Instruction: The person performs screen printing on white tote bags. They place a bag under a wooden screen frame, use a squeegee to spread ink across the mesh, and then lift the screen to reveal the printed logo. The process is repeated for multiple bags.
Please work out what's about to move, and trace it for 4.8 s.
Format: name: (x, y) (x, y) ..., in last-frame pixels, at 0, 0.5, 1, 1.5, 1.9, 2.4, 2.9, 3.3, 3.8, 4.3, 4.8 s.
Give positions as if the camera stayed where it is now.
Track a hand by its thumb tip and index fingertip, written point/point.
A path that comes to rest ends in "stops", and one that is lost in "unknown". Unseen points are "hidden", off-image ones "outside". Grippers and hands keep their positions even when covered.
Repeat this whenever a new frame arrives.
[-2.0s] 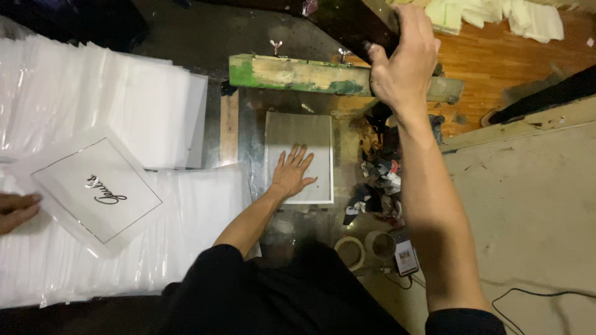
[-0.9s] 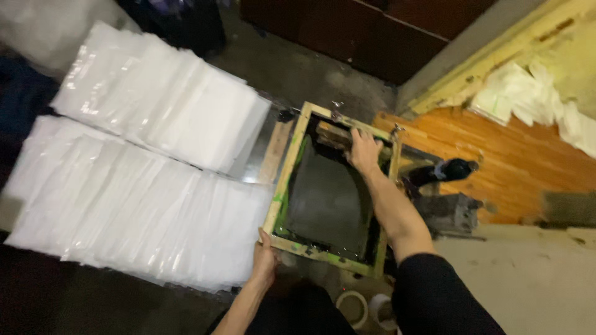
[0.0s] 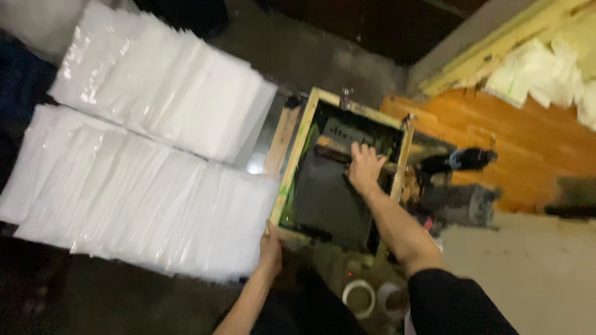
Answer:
wooden screen printing frame: (342, 174) (357, 177) (417, 152) (427, 131) (410, 123) (408, 104) (408, 92) (434, 128) (427, 127) (421, 136) (342, 178)
wooden squeegee: (356, 156) (370, 221) (482, 120) (490, 85) (482, 83) (473, 61) (467, 47) (487, 90) (474, 89) (477, 99) (358, 189)
white plastic bag: hidden hidden (339, 192) (340, 187) (335, 189) (220, 178) (169, 185) stops
white plastic bag: hidden hidden hidden hidden hidden hidden (243, 217) (331, 204) (341, 187) (342, 189) hidden
left hand: (269, 218)/(276, 226) (286, 219)/(288, 223) (310, 180)/(303, 179) (311, 183)/(300, 182) (307, 188)/(298, 187) (186, 197)/(184, 198) (261, 238)/(262, 215) (338, 223)/(343, 205) (351, 205)/(354, 185) (351, 203)/(351, 185) (300, 241)/(299, 240)
right hand: (354, 165)/(354, 149) (371, 227)/(373, 209) (482, 150)/(508, 117) (485, 119)/(522, 87) (482, 113)/(505, 87) unknown

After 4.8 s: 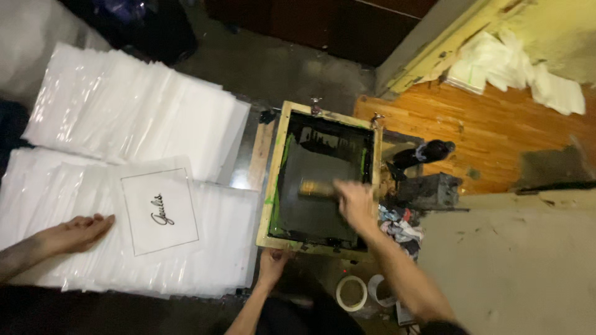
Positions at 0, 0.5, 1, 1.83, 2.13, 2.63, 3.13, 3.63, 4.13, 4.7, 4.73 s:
wooden screen printing frame: (322, 182) (320, 184) (318, 189) (321, 181) (344, 163) (357, 146) (354, 125) (360, 132) (369, 139) (382, 150) (381, 150)
wooden squeegee: (337, 191) (328, 186) (327, 222) (328, 178) (370, 183) (405, 118) (401, 73) hidden hidden (404, 117) (403, 116)
white plastic bag: hidden hidden hidden hidden (319, 219) (308, 190) (163, 189) (163, 189) (163, 189) hidden hidden
white plastic bag: hidden hidden hidden hidden hidden hidden hidden hidden (228, 243) (312, 194) (313, 194)
left hand: (290, 247)/(289, 246) (284, 246)/(281, 238) (281, 244)/(278, 247) (281, 244)/(280, 255) (306, 220)/(299, 221) (275, 199)/(273, 200) (112, 221)/(98, 212) (171, 279)/(169, 259) (261, 269)/(251, 238) (340, 227)/(339, 203) (341, 226)/(340, 202)
right hand: (345, 193)/(334, 182) (333, 196)/(323, 180) (323, 233)/(325, 213) (330, 186)/(330, 173) (382, 204)/(385, 180) (413, 136)/(426, 111) (412, 99)/(431, 80) (414, 109)/(420, 111) unknown

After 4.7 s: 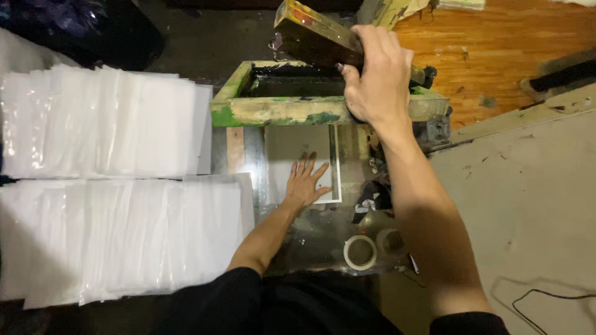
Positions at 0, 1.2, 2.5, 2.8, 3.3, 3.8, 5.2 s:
wooden screen printing frame: (326, 95) hidden (298, 147) (299, 143) (301, 146) (320, 98) (320, 80)
wooden squeegee: (338, 48) hidden (311, 198) (298, 132) (322, 179) (352, 44) (345, 25)
white plastic bag: (299, 163) (263, 196) hidden hidden hidden (301, 161) (128, 197)
left hand: (331, 189)/(327, 164) outside (278, 221)/(273, 224) (271, 222)/(275, 222) (278, 225)/(280, 219) (270, 184)/(266, 189) (324, 171)/(317, 151)

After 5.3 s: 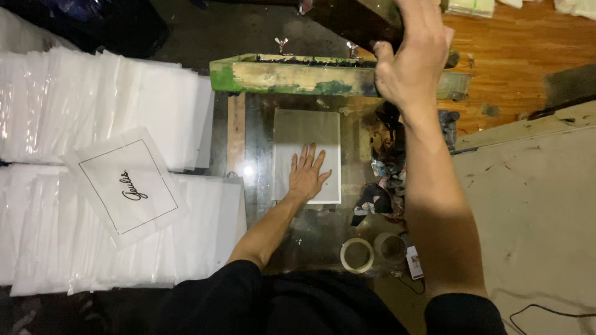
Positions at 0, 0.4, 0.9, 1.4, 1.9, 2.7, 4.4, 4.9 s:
wooden screen printing frame: (335, 76) (314, 110) (303, 152) (300, 148) (306, 140) (313, 124) hidden hidden
wooden squeegee: (365, 23) (351, 105) (318, 90) (313, 192) (311, 190) (341, 146) hidden hidden
white plastic bag: (307, 156) (300, 182) stops
white plastic bag: hidden hidden hidden hidden hidden hidden (265, 208) (303, 154)
left hand: (329, 172)/(323, 151) (308, 192)/(293, 175) (277, 219)/(276, 217) (273, 218)/(269, 213) (276, 227)/(273, 221) (268, 192)/(257, 199) (288, 213)/(288, 194) (332, 165)/(327, 143)
right hand: (379, 50)/outside (364, 127)/(364, 105) (319, 103)/(309, 83) (318, 208)/(306, 180) (310, 197)/(310, 184) (353, 162)/(353, 138) unknown

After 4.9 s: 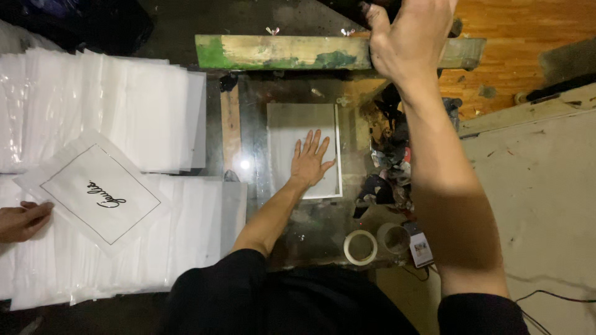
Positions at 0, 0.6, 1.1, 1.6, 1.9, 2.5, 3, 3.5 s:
wooden screen printing frame: hidden (325, 84) (302, 143) (300, 136) (301, 138) (299, 148) (312, 117) (334, 71)
wooden squeegee: hidden (348, 32) (312, 98) (315, 182) (315, 194) (306, 132) (349, 94) (369, 15)
left hand: (333, 160)/(326, 138) (313, 166)/(304, 151) (282, 218)/(275, 220) (278, 220)/(272, 219) (277, 229)/(273, 223) (274, 232)/(275, 219) (264, 166)/(254, 154) (277, 183)/(266, 182)

